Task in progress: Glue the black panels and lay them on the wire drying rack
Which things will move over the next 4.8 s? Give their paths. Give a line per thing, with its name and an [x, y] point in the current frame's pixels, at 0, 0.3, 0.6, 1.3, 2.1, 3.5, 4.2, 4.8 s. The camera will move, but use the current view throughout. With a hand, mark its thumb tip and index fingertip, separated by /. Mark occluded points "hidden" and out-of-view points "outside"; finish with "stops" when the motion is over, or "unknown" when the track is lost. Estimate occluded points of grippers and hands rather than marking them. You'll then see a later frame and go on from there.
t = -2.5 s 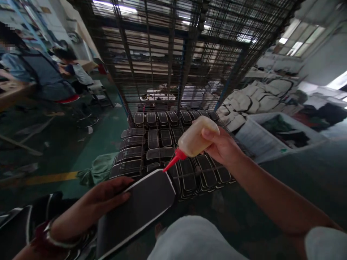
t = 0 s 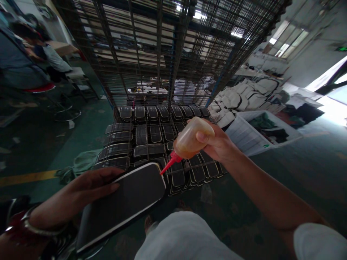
glue bottle with red nozzle: [191, 140] [194, 142] [194, 134] [186, 149] [175, 172] [186, 160] [159, 174] [173, 174]
black panel with white edging: [123, 205] [123, 197] [129, 191] [130, 193] hidden [130, 170] [145, 156] [148, 173]
left hand: [125, 182]/[128, 175] [124, 178]/[127, 173] [127, 176]/[126, 171] [134, 176]/[127, 170] unknown
right hand: [196, 133]/[191, 126] [199, 135]/[194, 128] [200, 126]/[199, 128] [190, 143]/[190, 141] [180, 169]/[178, 156] [191, 164]/[196, 146] [171, 164]/[162, 161] [178, 158]/[170, 160]

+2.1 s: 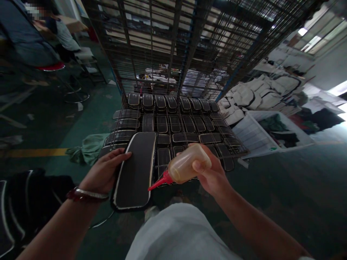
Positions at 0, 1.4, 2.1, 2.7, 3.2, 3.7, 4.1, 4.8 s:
glue bottle with red nozzle: [187, 165] [198, 154] [167, 164] [184, 166] [219, 119] [210, 121] [208, 125] [197, 151]
black panel with white edging: hidden [137, 156] [153, 144] [157, 161] [143, 169] [141, 169] [142, 168] [144, 171]
right hand: [194, 162]/[190, 149] [204, 158]/[210, 140] [181, 156]/[170, 152] [191, 151]/[180, 151] [231, 111]/[221, 106] [217, 117]/[213, 104] [217, 118]/[214, 117] [206, 147]/[203, 137]

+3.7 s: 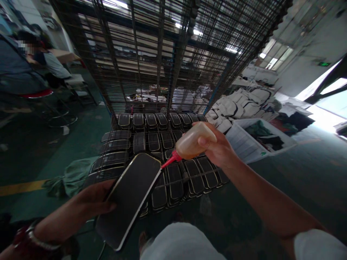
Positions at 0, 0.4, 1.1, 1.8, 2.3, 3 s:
glue bottle with red nozzle: [193, 142] [193, 145] [185, 172] [183, 198] [176, 161] [177, 171]
black panel with white edging: [130, 199] [131, 198] [133, 202] [130, 190] [141, 188] [139, 199]
left hand: [121, 205]/[131, 192] [127, 202]/[134, 188] [134, 200]/[136, 185] [131, 185]/[131, 176] [137, 192]/[139, 176] [135, 206]/[140, 186]
right hand: [197, 139]/[195, 126] [199, 139]/[198, 137] [191, 168]/[190, 157] [191, 203]/[189, 172] [181, 157]/[182, 154] [178, 175]/[186, 155]

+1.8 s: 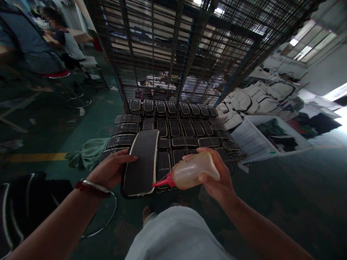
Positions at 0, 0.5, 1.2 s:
glue bottle with red nozzle: [191, 172] [186, 143] [186, 151]
black panel with white edging: [141, 163] [151, 163] [150, 170]
left hand: [142, 159]/[143, 152] [148, 165]/[150, 153] [146, 176]/[151, 160]
right hand: [199, 176]/[199, 151] [191, 138]/[191, 137] [187, 153]/[195, 138]

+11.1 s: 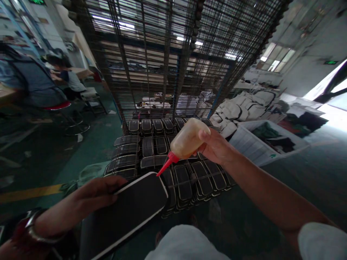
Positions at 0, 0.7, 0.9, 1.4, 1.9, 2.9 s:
glue bottle with red nozzle: [188, 140] [188, 142] [188, 142] [189, 146] [194, 150] [182, 156]
black panel with white edging: [125, 215] [122, 222] [121, 224] [120, 225] [120, 213] [125, 200]
left hand: [124, 196]/[129, 185] [120, 201]/[126, 187] [120, 204]/[127, 188] [121, 202]/[125, 188] [114, 193]/[119, 182] [123, 184]/[122, 173]
right hand: [200, 132]/[191, 135] [196, 133]/[190, 135] [195, 133]/[189, 135] [196, 139]/[189, 135] [201, 143]/[193, 140] [188, 150]/[187, 148]

